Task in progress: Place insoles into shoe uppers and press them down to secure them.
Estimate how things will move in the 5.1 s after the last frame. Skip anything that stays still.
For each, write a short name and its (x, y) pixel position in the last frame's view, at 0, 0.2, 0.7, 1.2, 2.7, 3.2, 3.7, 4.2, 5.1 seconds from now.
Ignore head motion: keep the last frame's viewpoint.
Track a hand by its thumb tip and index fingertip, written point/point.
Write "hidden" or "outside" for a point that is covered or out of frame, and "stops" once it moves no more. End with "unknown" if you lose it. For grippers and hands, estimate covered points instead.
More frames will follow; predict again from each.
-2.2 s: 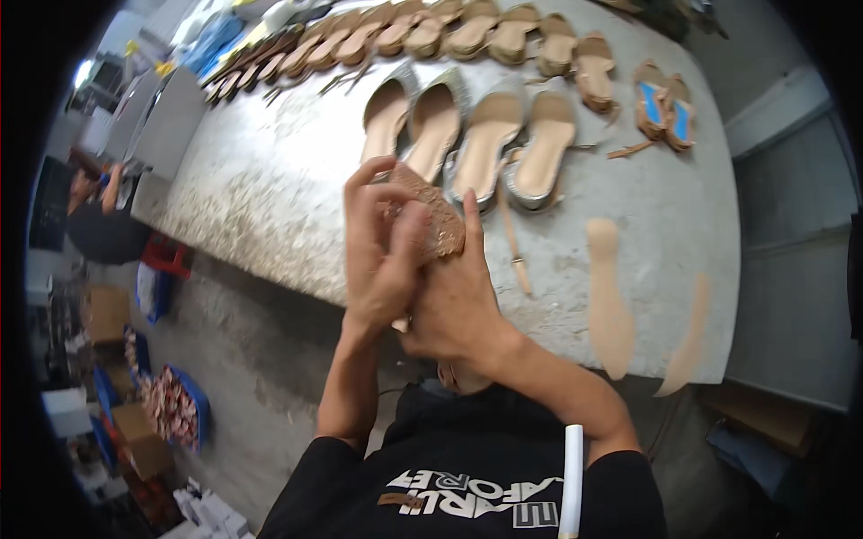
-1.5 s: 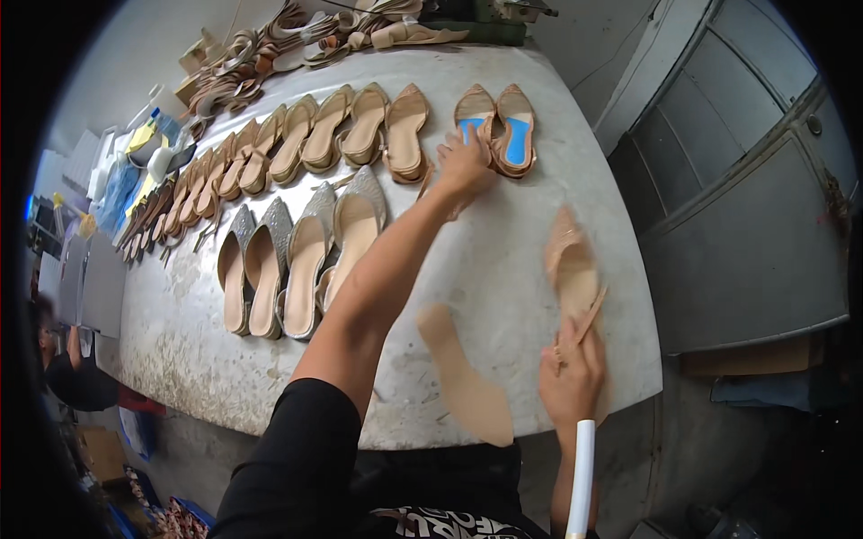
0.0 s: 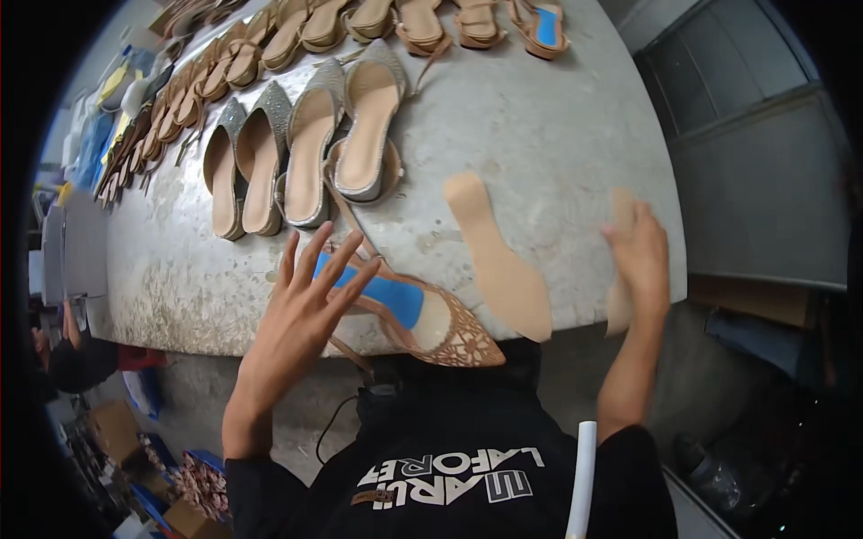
rose-gold pointed slingback shoe: (405, 307) (403, 305) (403, 305) (407, 295) (393, 310) (384, 320) (402, 318) (381, 300) (332, 326)
beige insole: (620, 256) (621, 257) (508, 422) (531, 368) (488, 351) (374, 308) (356, 311) (338, 303) (293, 342)
left hand: (324, 298)/(374, 257) (414, 348)/(436, 302) (490, 452)/(504, 363) (318, 251)/(319, 217) (256, 290)/(328, 256) (243, 287)/(299, 232) (325, 278)/(307, 233) (313, 276)/(316, 244) (298, 353)/(311, 337)
right hand: (610, 228)/(631, 208) (618, 233)/(645, 224) (503, 411)/(539, 388) (513, 396)/(543, 335) (502, 386)/(491, 340) (404, 332)/(367, 287) (401, 332)/(371, 287) (372, 384)/(360, 307) (410, 452)/(412, 405)

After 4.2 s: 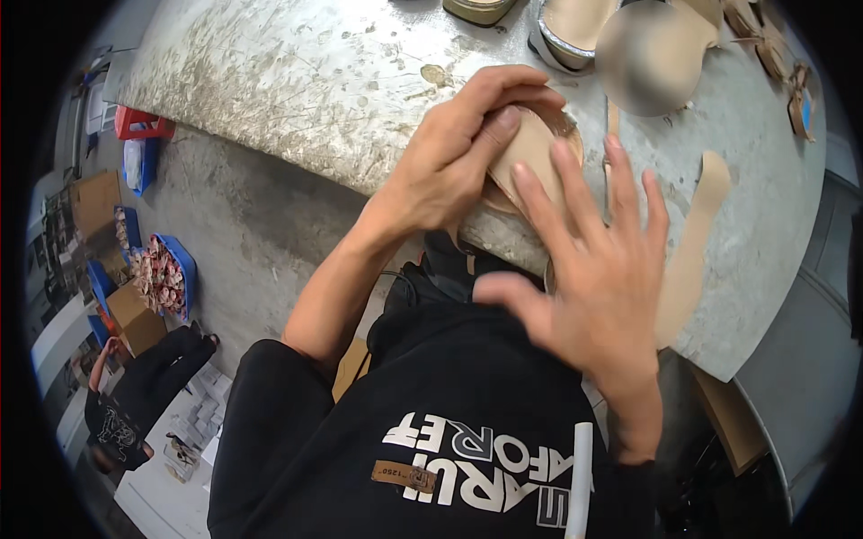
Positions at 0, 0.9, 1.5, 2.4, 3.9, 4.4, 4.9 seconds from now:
rose-gold pointed slingback shoe: (539, 195) (447, 202) (469, 147) (463, 144) (447, 139) stops
beige insole: (542, 182) (414, 229) (427, 140) hidden (434, 147) (442, 153) (440, 152)
left hand: (515, 117)/(546, 82) (431, 216)/(450, 197) (417, 104)/(477, 77) outside (456, 142)/(466, 99) stops
right hand: (499, 307)/(550, 201) (520, 427)/(582, 387) (396, 267)/(434, 160) (413, 184)/(404, 96) (518, 201)/(530, 210) (514, 193)/(535, 215) (527, 168)/(531, 185)

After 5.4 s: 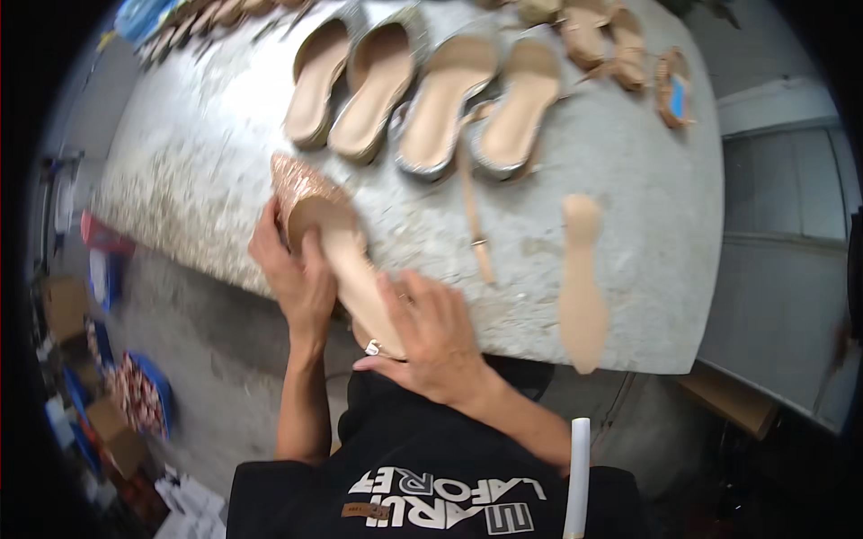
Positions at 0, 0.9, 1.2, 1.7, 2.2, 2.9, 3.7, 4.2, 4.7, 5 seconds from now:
rose-gold pointed slingback shoe: (344, 256) (728, 261) (714, 171) (667, 84) stops
rose-gold pointed slingback shoe: (673, 89) (701, 97) (686, 63) (445, 323) (443, 278) (443, 278) (439, 305) (431, 304) stops
beige insole: (353, 269) (722, 265) (707, 177) (668, 90) stops
beige insole: (581, 283) (581, 283) (581, 283) (581, 283) (586, 406) (476, 398) (502, 340) (428, 287) (448, 303) (426, 319)
left hand: (308, 228)/(272, 199) (702, 154)/(698, 110) (710, 72)/(681, 55) (336, 285)/(427, 239) (406, 515)/(465, 366) (429, 376)/(474, 338) (343, 218)/(373, 184) (373, 243)/(376, 181) (348, 257)/(341, 185) (390, 299)/(365, 231)
right hand: (363, 364)/(388, 276) (682, 301)/(711, 286) (684, 189)/(698, 176) (588, 255)/(610, 235) (594, 373)/(601, 368) (486, 405)/(506, 407) (524, 390)/(516, 348) (476, 338)/(461, 284) (478, 349)/(461, 304) (478, 369)/(456, 328)

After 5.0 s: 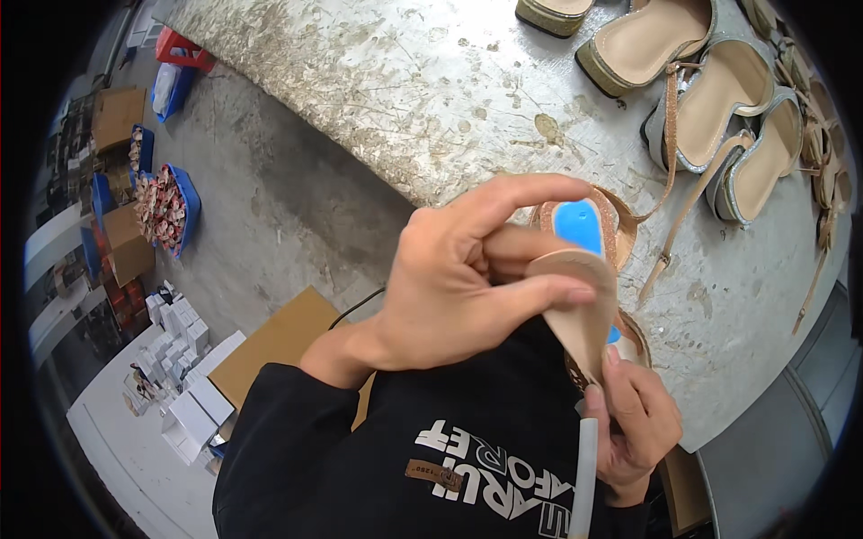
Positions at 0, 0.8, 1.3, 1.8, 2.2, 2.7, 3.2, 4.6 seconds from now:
rose-gold pointed slingback shoe: (600, 283) (574, 297) (588, 303) (563, 323) (535, 210) (531, 177) (525, 194) (531, 161)
beige insole: (587, 326) (593, 293) (591, 309) (566, 329) (542, 204) (534, 164) (532, 192) (536, 160)
left hand: (566, 288)/(581, 185) (600, 221)/(608, 128) (588, 202)/(618, 162) (516, 222)/(520, 144) (508, 359)/(517, 334) (491, 179)/(463, 47) (508, 155)/(512, 76) (475, 184)/(556, 177)
right hand: (591, 391)/(607, 348) (597, 356)/(616, 298) (545, 437)/(606, 372) (555, 431)/(627, 408) (526, 336)/(546, 289) (459, 300)/(521, 199) (493, 319)/(490, 250) (446, 253)/(512, 149)

